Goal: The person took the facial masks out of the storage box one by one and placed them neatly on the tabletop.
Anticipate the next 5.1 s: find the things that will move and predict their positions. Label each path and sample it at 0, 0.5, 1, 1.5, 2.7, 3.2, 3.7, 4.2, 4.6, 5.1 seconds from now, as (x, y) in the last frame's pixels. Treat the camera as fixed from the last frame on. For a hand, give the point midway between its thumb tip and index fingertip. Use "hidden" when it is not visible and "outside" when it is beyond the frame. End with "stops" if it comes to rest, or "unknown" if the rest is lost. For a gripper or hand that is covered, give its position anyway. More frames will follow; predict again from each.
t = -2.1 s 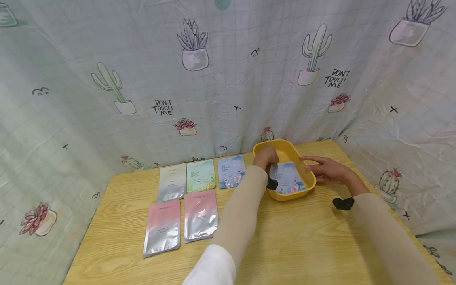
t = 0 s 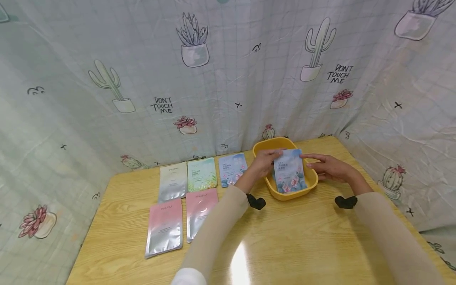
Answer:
blue floral facial mask packet: (289, 171) (287, 158) (277, 141) (253, 149) (241, 191) (241, 203) stops
left hand: (283, 151) (275, 142) (259, 126) (241, 132) (233, 171) (231, 181) (231, 185) (232, 188) (229, 191) (225, 191)

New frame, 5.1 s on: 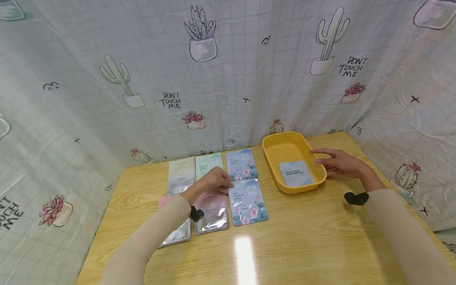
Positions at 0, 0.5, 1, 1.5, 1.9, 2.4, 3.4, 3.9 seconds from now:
left hand: (232, 186) (234, 184) (234, 181) (230, 183) (228, 176) (257, 158) (290, 155) (296, 161)

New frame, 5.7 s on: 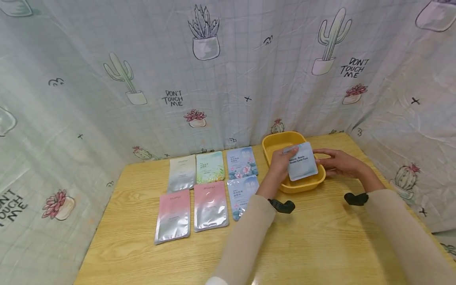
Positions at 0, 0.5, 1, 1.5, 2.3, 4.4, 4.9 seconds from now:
pale blue packet with black text: (301, 162) (297, 159) (279, 163) (260, 168) (243, 173) hidden (214, 186)
left hand: (298, 146) (295, 144) (279, 149) (260, 153) (242, 160) unknown

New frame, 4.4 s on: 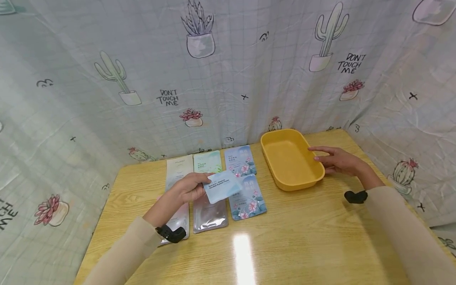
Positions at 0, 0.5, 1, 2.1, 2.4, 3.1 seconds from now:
pale blue packet with black text: hidden (212, 186) (201, 198) (166, 249) (165, 262) (167, 267)

